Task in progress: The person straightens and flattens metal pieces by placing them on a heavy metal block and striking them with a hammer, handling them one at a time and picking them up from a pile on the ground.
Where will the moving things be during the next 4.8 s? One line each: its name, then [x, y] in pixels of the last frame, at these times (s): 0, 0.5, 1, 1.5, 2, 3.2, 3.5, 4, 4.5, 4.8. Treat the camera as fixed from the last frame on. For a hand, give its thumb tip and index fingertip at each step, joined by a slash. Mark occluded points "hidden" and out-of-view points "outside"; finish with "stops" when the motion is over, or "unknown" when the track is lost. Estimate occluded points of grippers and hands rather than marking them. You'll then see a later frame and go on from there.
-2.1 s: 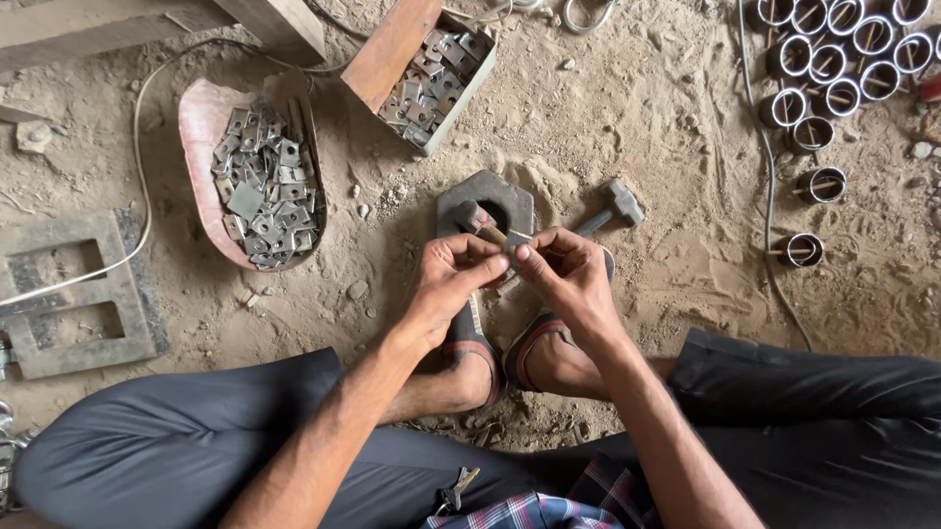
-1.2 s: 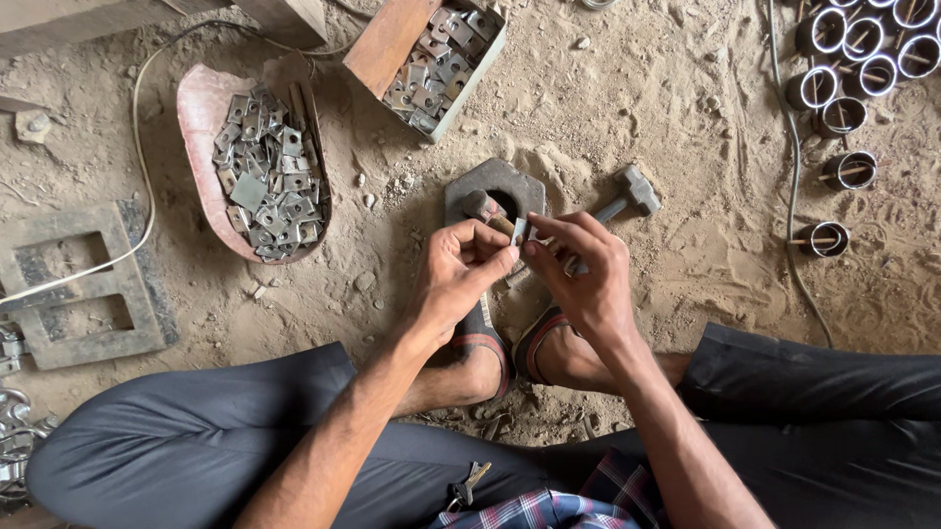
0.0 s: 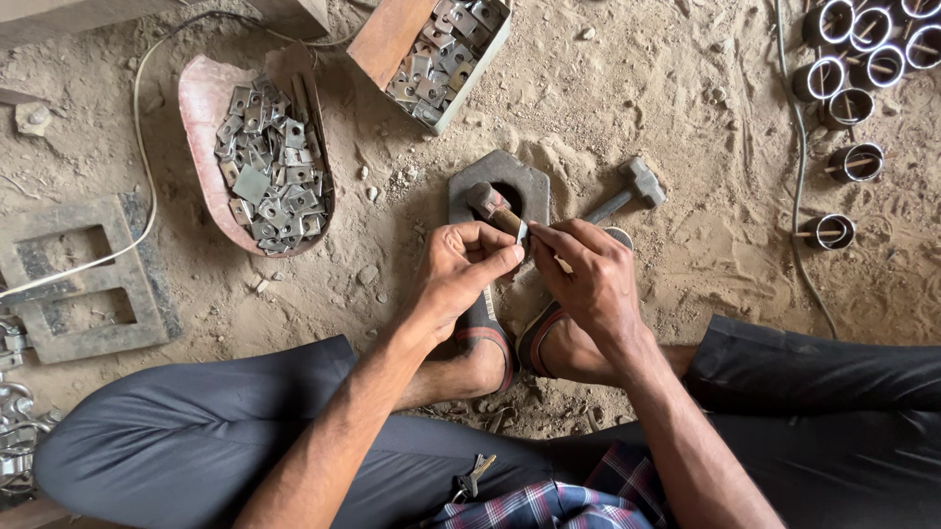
small metal plate with a hole: [520, 234] [528, 229] [535, 225] [540, 227] [533, 231] [446, 197] [445, 196] [437, 190] [427, 196] [445, 202]
wooden-handled hammer: [507, 220] [507, 220] [507, 220] [507, 220] [507, 220] [501, 252] [493, 266] [427, 226] [446, 244] [485, 253]
left hand: [515, 254]/[513, 245] [515, 249]/[514, 241] [513, 242]/[514, 235] [513, 238]/[516, 226] [513, 252]/[509, 219] [447, 197]/[442, 183] [451, 195]/[436, 165] [402, 190]/[402, 171] [437, 196]/[431, 170] [465, 201]/[451, 184]
right hand: [536, 243]/[535, 225] [533, 249]/[532, 226] [541, 236]/[538, 220] [549, 234]/[548, 226] [546, 235]/[544, 220] [525, 265]/[524, 218] [527, 277]/[521, 227] [508, 233]/[502, 185] [503, 247]/[499, 199] [523, 257]/[524, 203]

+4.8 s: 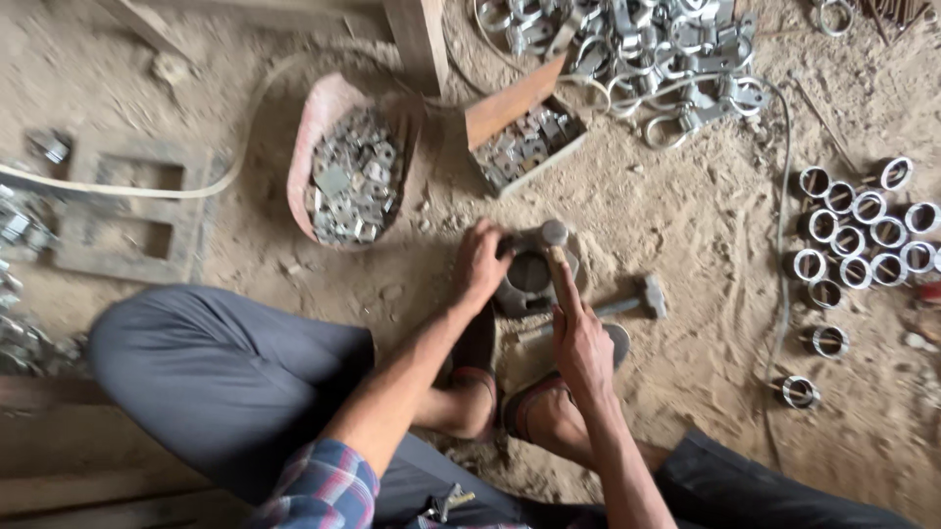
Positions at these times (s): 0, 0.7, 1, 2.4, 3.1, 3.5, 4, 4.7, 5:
small metal plate with a hole: [506, 242] [511, 235] [507, 238] [511, 239] [503, 231] [505, 234] [540, 284] [429, 190] [392, 188]
wooden-handled hammer: [559, 270] [576, 272] [562, 269] [564, 241] [534, 257] [549, 310] [548, 295] [528, 272] [528, 272]
left hand: [511, 253]/[505, 236] [495, 235]/[496, 229] [497, 240]/[496, 233] [465, 230]/[471, 230] [497, 225]/[499, 222] [499, 228]/[504, 228] [541, 289]/[537, 282] [436, 200]/[438, 195] [397, 197]/[396, 191]
right hand: [555, 308]/[571, 262] [562, 310]/[578, 259] [557, 303]/[576, 258] [561, 281]/[581, 239] [538, 299]/[544, 249] [561, 336]/[546, 296] [562, 312]/[559, 267] [444, 241]/[452, 217] [349, 219]/[331, 203]

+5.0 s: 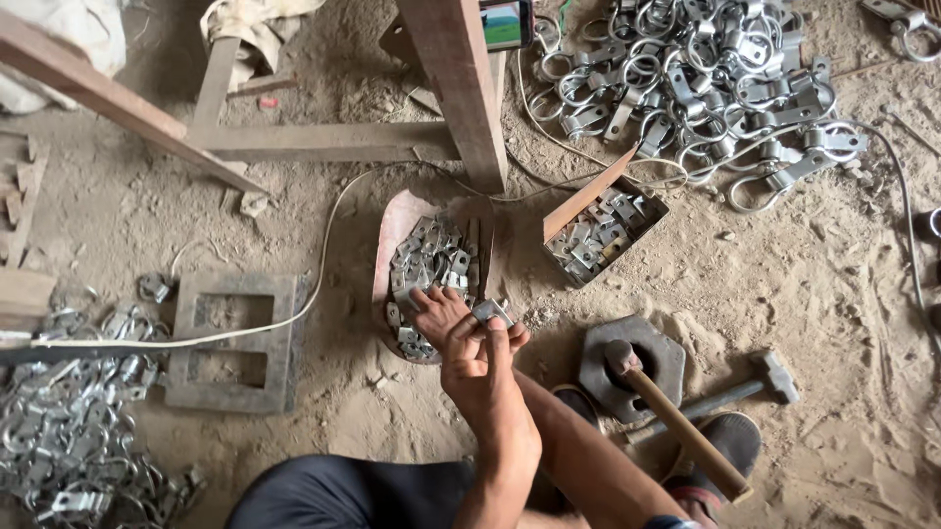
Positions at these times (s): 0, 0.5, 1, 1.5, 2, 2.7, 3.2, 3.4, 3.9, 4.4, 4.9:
small metal plate with a hole: [493, 314] [519, 327] [605, 345] [665, 369] [674, 380] [676, 373] stops
flat gray-green square metal plate: [407, 292] [520, 323] [679, 367] [722, 396] [734, 403] [738, 399] [740, 397] [741, 397] [733, 399] [743, 394] [725, 396]
left hand: [498, 322]/[493, 312] [525, 332]/[519, 325] [601, 343]/[602, 348] [660, 386]/[661, 377] [664, 397]/[662, 392] [668, 393]/[664, 382] stops
right hand: [423, 316]/[404, 302] [410, 320]/[397, 291] [660, 373]/[660, 366] [690, 392]/[703, 381] [700, 386]/[715, 389] [705, 391]/[715, 378] [702, 391]/[715, 380] [705, 390]/[717, 378] [701, 391]/[709, 377] [708, 384]/[716, 372] [697, 389]/[708, 376]

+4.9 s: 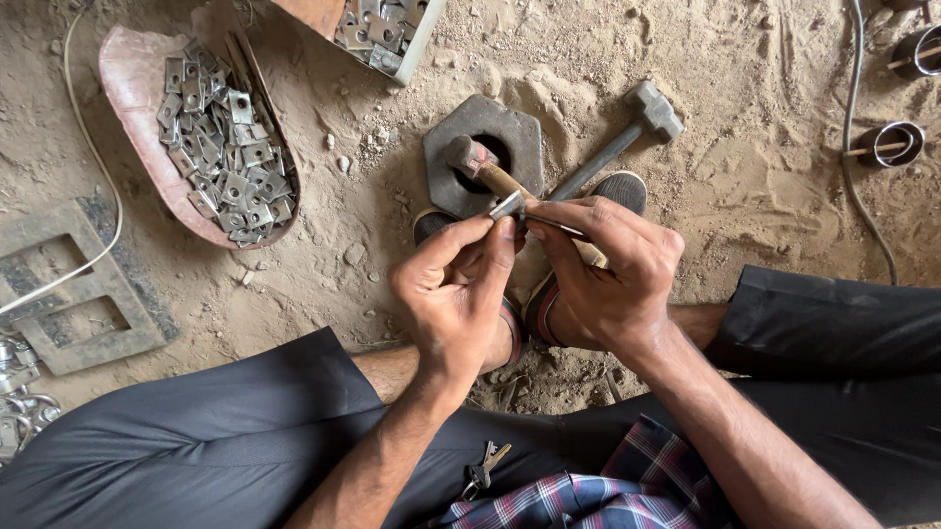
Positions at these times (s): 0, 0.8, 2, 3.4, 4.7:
small metal plate with a hole: [507, 207] [523, 220] [538, 240] [512, 221] [507, 219]
flat gray-green square metal plate: [556, 226] [608, 196] [588, 260] [563, 239] [566, 243]
left hand: [506, 232]/[503, 220] [513, 234]/[497, 195] [532, 259]/[518, 247] [510, 254]/[507, 242] [506, 251]/[503, 243]
right hand: [538, 221]/[541, 202] [579, 195]/[578, 181] [579, 253]/[591, 243] [556, 238]/[569, 232] [551, 243]/[551, 227]

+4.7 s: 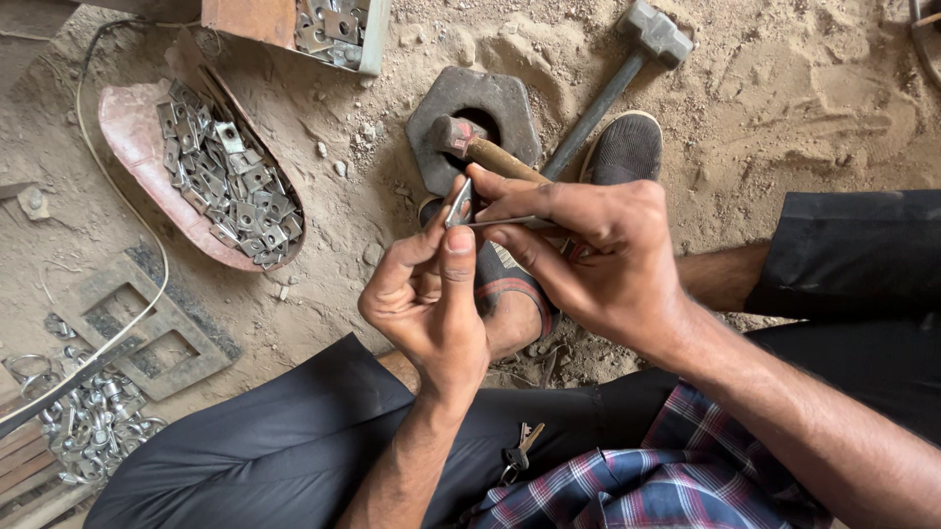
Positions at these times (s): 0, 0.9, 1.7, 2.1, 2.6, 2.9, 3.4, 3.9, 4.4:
small metal plate with a hole: [459, 206] [457, 208] [472, 213] [466, 214] [472, 215] [464, 203] [465, 205] [481, 204] [478, 203]
flat gray-green square metal plate: [512, 222] [522, 206] [526, 193] [525, 196] [524, 198] [534, 197] [521, 200] [541, 177] [563, 151]
left hand: [463, 240]/[462, 231] [460, 224]/[437, 178] [469, 228]/[460, 188] [464, 227]/[450, 185] [470, 228]/[456, 188] [463, 216]/[446, 170] [467, 220]/[450, 175] [480, 222]/[468, 178] [472, 211]/[463, 176]
right hand: [497, 224]/[490, 208] [514, 208]/[504, 184] [518, 206]/[513, 177] [516, 205]/[510, 176] [512, 207]/[508, 182] [518, 197]/[514, 178] [513, 208]/[500, 183] [515, 210]/[512, 192] [552, 139]/[549, 133]

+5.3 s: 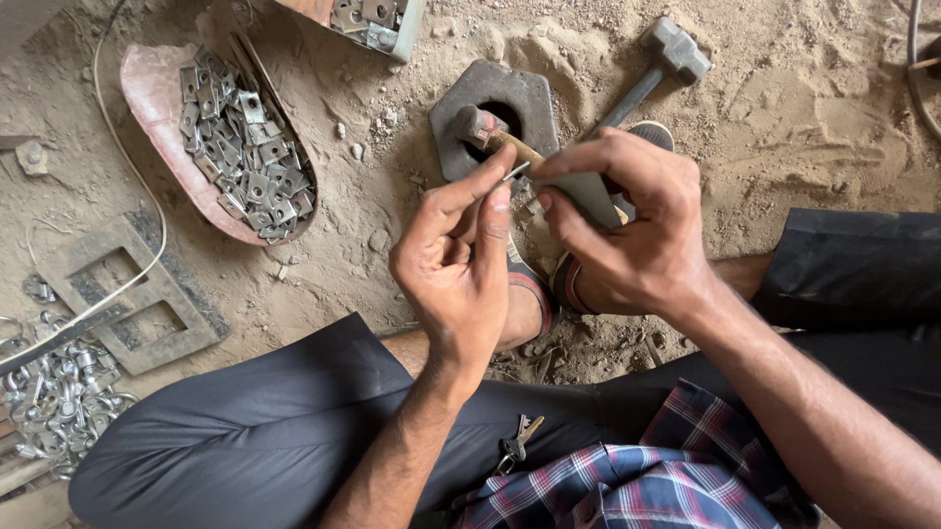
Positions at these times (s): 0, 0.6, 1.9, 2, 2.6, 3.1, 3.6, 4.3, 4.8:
small metal plate with a hole: [516, 172] [521, 186] [531, 209] [532, 209] [529, 208] [527, 208] [525, 206] [533, 207] [533, 206]
flat gray-green square metal plate: [585, 197] [582, 213] [590, 233] [590, 235] [586, 232] [582, 233] [574, 230] [590, 231] [586, 228]
left hand: [502, 199]/[496, 167] [505, 219]/[504, 194] [527, 241]/[528, 216] [529, 242]/[530, 216] [528, 239]/[526, 215] [525, 239]/[523, 214] stops
right hand: [550, 194]/[552, 168] [533, 202]/[543, 181] [560, 224]/[568, 198] [560, 225]/[566, 198] [556, 225]/[559, 202] [554, 227]/[555, 201] [544, 226]/[545, 209] [559, 224]/[560, 202] [556, 223]/[559, 201]

